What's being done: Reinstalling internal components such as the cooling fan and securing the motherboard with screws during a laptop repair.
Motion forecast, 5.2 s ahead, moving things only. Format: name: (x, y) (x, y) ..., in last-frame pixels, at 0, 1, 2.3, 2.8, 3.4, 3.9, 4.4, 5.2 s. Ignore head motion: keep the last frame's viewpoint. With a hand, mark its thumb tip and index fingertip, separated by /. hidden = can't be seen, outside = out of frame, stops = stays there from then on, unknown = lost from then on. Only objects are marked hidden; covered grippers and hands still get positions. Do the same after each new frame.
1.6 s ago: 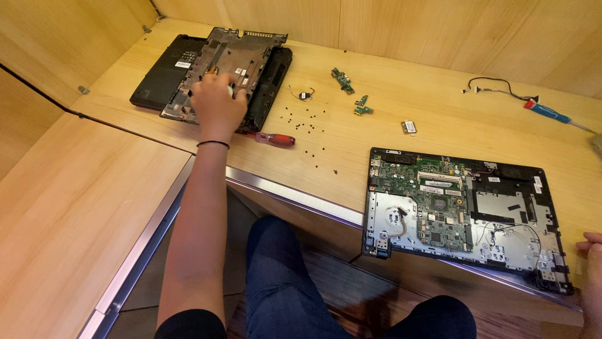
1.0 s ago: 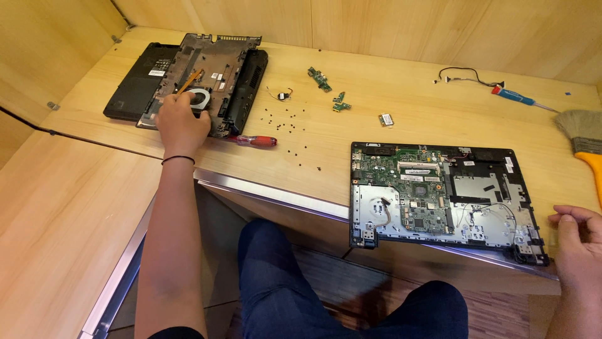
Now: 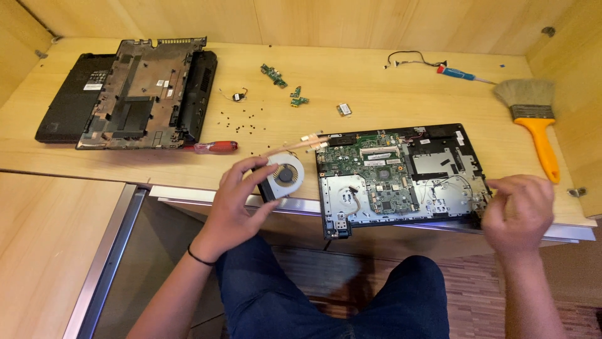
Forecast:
cooling fan with copper heat pipe: (282, 175) (358, 206) (399, 161) (387, 146) (347, 196) (348, 196) (353, 195) (354, 194)
gray laptop display cable: (357, 204) (357, 204) (357, 204) (359, 222) (362, 247) (373, 233) (367, 232) (369, 229)
left hand: (278, 202)/(276, 167) (328, 206)/(345, 197) (356, 227)/(353, 189) (354, 228)/(373, 215) (336, 251)/(367, 246) (328, 220)/(330, 188) (335, 221)/(340, 180) (336, 218)/(339, 189)
right hand: (506, 190)/(489, 183) (387, 213)/(400, 182) (399, 193)/(379, 142) (409, 162)/(380, 128) (357, 220)/(336, 178) (364, 210)/(345, 191) (372, 253)/(362, 244) (389, 251)/(377, 241)

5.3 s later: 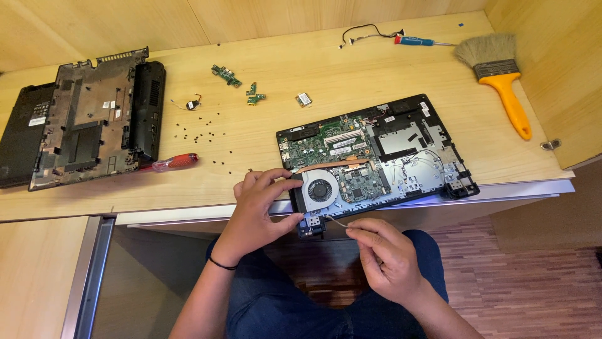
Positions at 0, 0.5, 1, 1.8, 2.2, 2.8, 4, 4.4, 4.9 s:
cooling fan with copper heat pipe: (318, 190) (318, 189) (283, 180) (76, 245) (83, 235) (77, 235) stops
red-handled screwdriver: (168, 164) (168, 164) (168, 164) (168, 164) (166, 163) (263, 129) (296, 215) (309, 261) (351, 277)
gray laptop display cable: (340, 223) (344, 215) (343, 200) stops
left hand: (303, 217)/(303, 187) (306, 220)/(300, 187) (274, 213)/(258, 188) (75, 273)/(42, 277) (80, 262)/(51, 265) (75, 261)/(62, 253) (231, 225)/(228, 217) (268, 252)/(265, 247) (293, 269)/(296, 265)
right hand: (361, 240)/(348, 232) (367, 222)/(355, 212) (410, 199)/(396, 190) (231, 183)/(219, 177) (186, 167)/(182, 154) (285, 129)/(274, 122) (321, 220)/(307, 208) (327, 277)/(319, 255) (366, 297)/(359, 276)

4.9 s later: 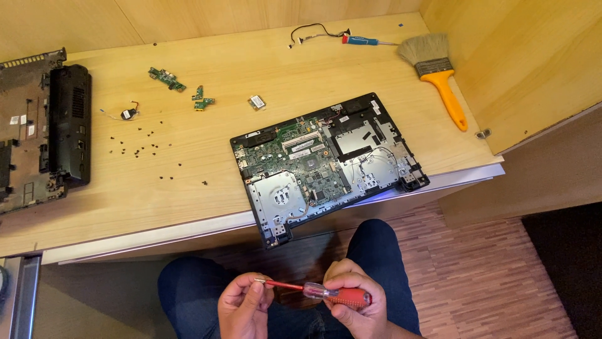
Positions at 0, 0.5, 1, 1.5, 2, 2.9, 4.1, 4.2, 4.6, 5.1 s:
red-handled screwdriver: (318, 291) (351, 268) (349, 260) (347, 257) (364, 249) (364, 256) (368, 264) (368, 264) (371, 262) (494, 160)
left hand: (259, 285)/(262, 280) (297, 290)/(296, 287) (292, 283)/(290, 281) (277, 274)/(277, 275) (273, 259)/(274, 260) (288, 258)/(289, 262) (296, 263)/(293, 266) (295, 265)/(293, 264) (304, 271)/(301, 254) (366, 269)/(370, 260)
right hand: (335, 309)/(326, 287) (370, 264)/(356, 256) (374, 253)/(359, 248) (373, 251)/(358, 245) (395, 251)/(383, 235) (395, 262)/(387, 244) (398, 270)/(389, 251) (398, 270)/(389, 251) (400, 263)/(390, 246) (513, 148)/(552, 139)

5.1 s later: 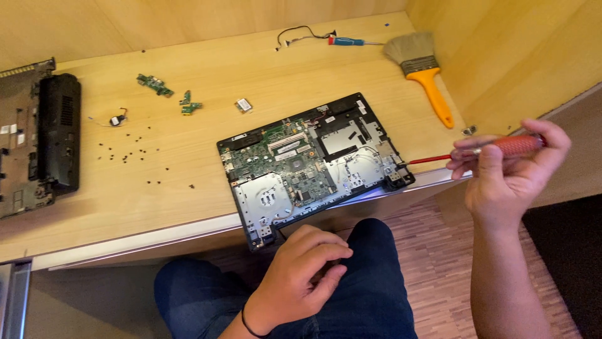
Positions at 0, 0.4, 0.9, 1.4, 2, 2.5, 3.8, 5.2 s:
red-handled screwdriver: (470, 153) (454, 154) (450, 151) (449, 153) (453, 150) (431, 152) hidden (419, 158)
left hand: (344, 264)/(349, 256) (384, 226)/(394, 205) (375, 214)/(382, 194) (374, 215)/(382, 194) (375, 215)/(383, 195) (382, 197)/(392, 177) (424, 162)/(422, 130) (395, 170)/(402, 158)
right hand: (490, 142)/(525, 131) (460, 145)/(486, 128) (452, 144)/(476, 124) (451, 146)/(472, 125) (457, 139)/(480, 120) (422, 156)/(440, 123) (411, 147)/(432, 137) (433, 161)/(397, 150)

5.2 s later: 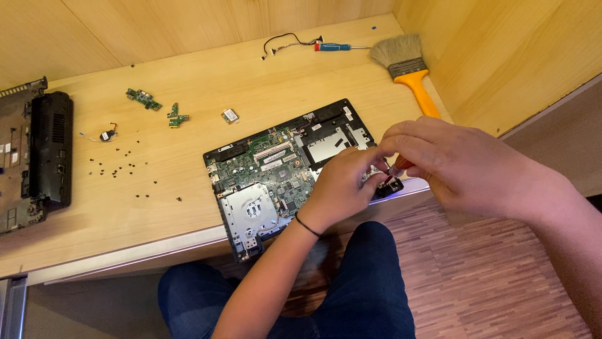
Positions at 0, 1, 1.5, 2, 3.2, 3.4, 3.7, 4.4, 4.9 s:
red-handled screwdriver: (399, 167) (426, 158) (424, 158) (422, 159) (398, 165) (415, 162) (480, 163) (445, 224) (335, 274)
left hand: (380, 178)/(386, 166) (351, 198)/(372, 183) (351, 196)/(372, 182) (351, 194)/(371, 182) (277, 227)/(281, 215) (198, 227)/(202, 219) (165, 209)/(163, 194) (145, 196)/(148, 196) (207, 236)/(207, 235)
right hand: (413, 169)/(376, 159) (438, 156)/(433, 148) (437, 155)/(432, 145) (434, 157)/(430, 150) (411, 156)/(416, 152) (417, 161)/(423, 154) (513, 169)/(498, 158) (467, 234)/(454, 221) (364, 285)/(355, 258)

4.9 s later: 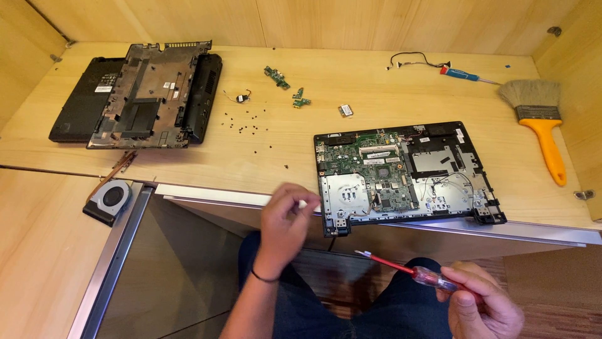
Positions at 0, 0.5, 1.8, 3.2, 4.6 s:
red-handled screwdriver: (426, 276) (454, 276) (420, 283) (430, 286) (424, 275)
left hand: (316, 201)/(317, 201) (280, 168)/(289, 166) (354, 245)/(351, 241) (371, 249)/(375, 252) (327, 220)/(329, 218)
right hand: (459, 294)/(450, 269) (481, 292)/(477, 272) (445, 303)/(441, 281) (453, 305)/(450, 284) (450, 294)/(446, 272)

